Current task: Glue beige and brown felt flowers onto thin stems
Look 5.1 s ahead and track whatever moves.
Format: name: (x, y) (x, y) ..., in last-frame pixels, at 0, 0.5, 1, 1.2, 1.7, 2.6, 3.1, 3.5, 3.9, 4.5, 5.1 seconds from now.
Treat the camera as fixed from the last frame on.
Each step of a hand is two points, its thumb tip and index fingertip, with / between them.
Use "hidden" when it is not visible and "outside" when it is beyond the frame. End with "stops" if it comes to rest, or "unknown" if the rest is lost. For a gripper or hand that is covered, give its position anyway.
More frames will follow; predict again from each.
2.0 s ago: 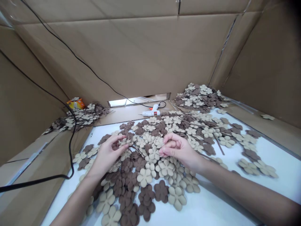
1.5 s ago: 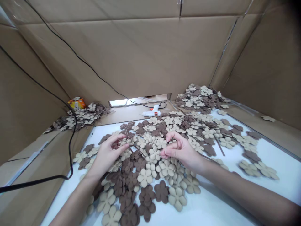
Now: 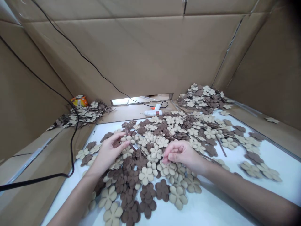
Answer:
right hand: (166, 157)/(164, 155) (171, 145)/(169, 149) (172, 137)/(173, 145) (173, 138)/(173, 146) (173, 138)/(171, 144) (175, 134)/(174, 140) (173, 136)/(173, 143) (172, 136)/(172, 143) (171, 138)/(171, 145) (170, 137)/(171, 144) (173, 135)/(172, 142)

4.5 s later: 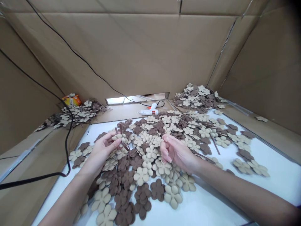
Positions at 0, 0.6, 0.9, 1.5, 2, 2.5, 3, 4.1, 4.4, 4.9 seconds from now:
right hand: (165, 137)/(166, 144) (168, 135)/(167, 142) (167, 137)/(166, 143) (168, 136)/(170, 144) (170, 134)/(172, 145) (170, 135)/(171, 141) (173, 135)/(175, 140) (168, 135)/(170, 141) (169, 135)/(171, 142) (172, 135)/(174, 142)

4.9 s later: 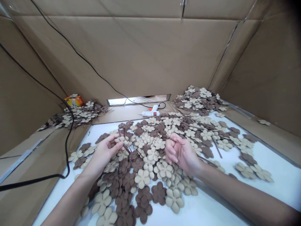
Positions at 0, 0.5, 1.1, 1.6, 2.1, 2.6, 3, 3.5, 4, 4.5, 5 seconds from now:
thin brown stem with felt flowers: (122, 140) (122, 139) (119, 140) (115, 177) (76, 114) hidden hidden hidden hidden hidden hidden
left hand: (125, 141)/(123, 136) (125, 141)/(123, 135) (122, 140)/(121, 135) (116, 184)/(124, 176) (95, 109)/(93, 106) (166, 156)/(167, 153) (163, 155)/(164, 151) (156, 156)/(161, 163) (167, 155)/(161, 157) (167, 158)/(164, 160) (168, 159)/(162, 161)
right hand: (174, 137)/(176, 144) (173, 137)/(171, 141) (170, 145)/(169, 150) (170, 143)/(171, 151) (166, 148)/(167, 154) (167, 147)/(165, 151) (165, 149)/(160, 153) (163, 155)/(160, 151) (163, 152)/(162, 150) (164, 156)/(159, 151) (164, 157)/(159, 153)

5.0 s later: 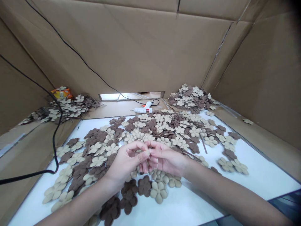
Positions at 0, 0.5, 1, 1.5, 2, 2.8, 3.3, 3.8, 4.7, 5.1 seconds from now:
left hand: (152, 153)/(147, 156) (150, 149)/(148, 151) (141, 143)/(141, 144) (136, 148)/(143, 151) (132, 140)/(132, 147) (145, 153)/(149, 157) (139, 152)/(137, 156) (132, 138)/(125, 147) (133, 134)/(130, 148) (139, 142)/(143, 142)
right hand: (149, 151)/(145, 148) (153, 138)/(148, 144) (163, 129)/(145, 129) (161, 131)/(141, 135) (160, 130)/(144, 132) (163, 129)/(149, 127) (166, 128)/(151, 126) (161, 134)/(156, 133) (153, 140)/(146, 146) (145, 157)/(144, 143)

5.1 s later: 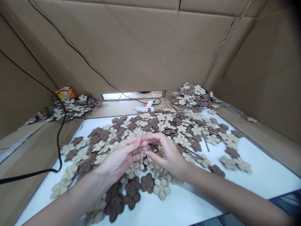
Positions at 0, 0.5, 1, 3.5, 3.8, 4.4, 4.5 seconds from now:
left hand: (142, 140)/(146, 140) (148, 145)/(152, 144) (147, 144)/(151, 149) (157, 170)/(178, 187) (155, 166)/(174, 181) (157, 170)/(173, 187) (157, 169)/(171, 186)
right hand: (148, 154)/(147, 141) (149, 151)/(147, 150) (152, 152)/(145, 148) unknown

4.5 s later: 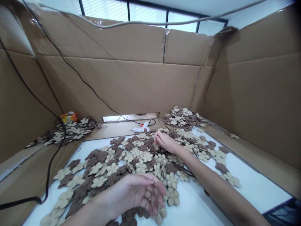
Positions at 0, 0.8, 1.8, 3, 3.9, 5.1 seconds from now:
white hot glue gun: (142, 129) (142, 129) (142, 129) (134, 129) (135, 134) (135, 134)
beige felt flower: hidden hidden hidden (114, 137) (120, 141) (119, 140)
left hand: (152, 182)/(164, 197) (153, 190)/(167, 205) (122, 144)/(124, 137) (111, 133)/(119, 133) (119, 136)/(124, 136) (119, 137)/(123, 136)
right hand: (155, 137)/(155, 141) (157, 142)/(158, 145) (149, 126)/(141, 125) (138, 129)/(135, 128) (139, 135)/(138, 134) (138, 136)/(140, 134)

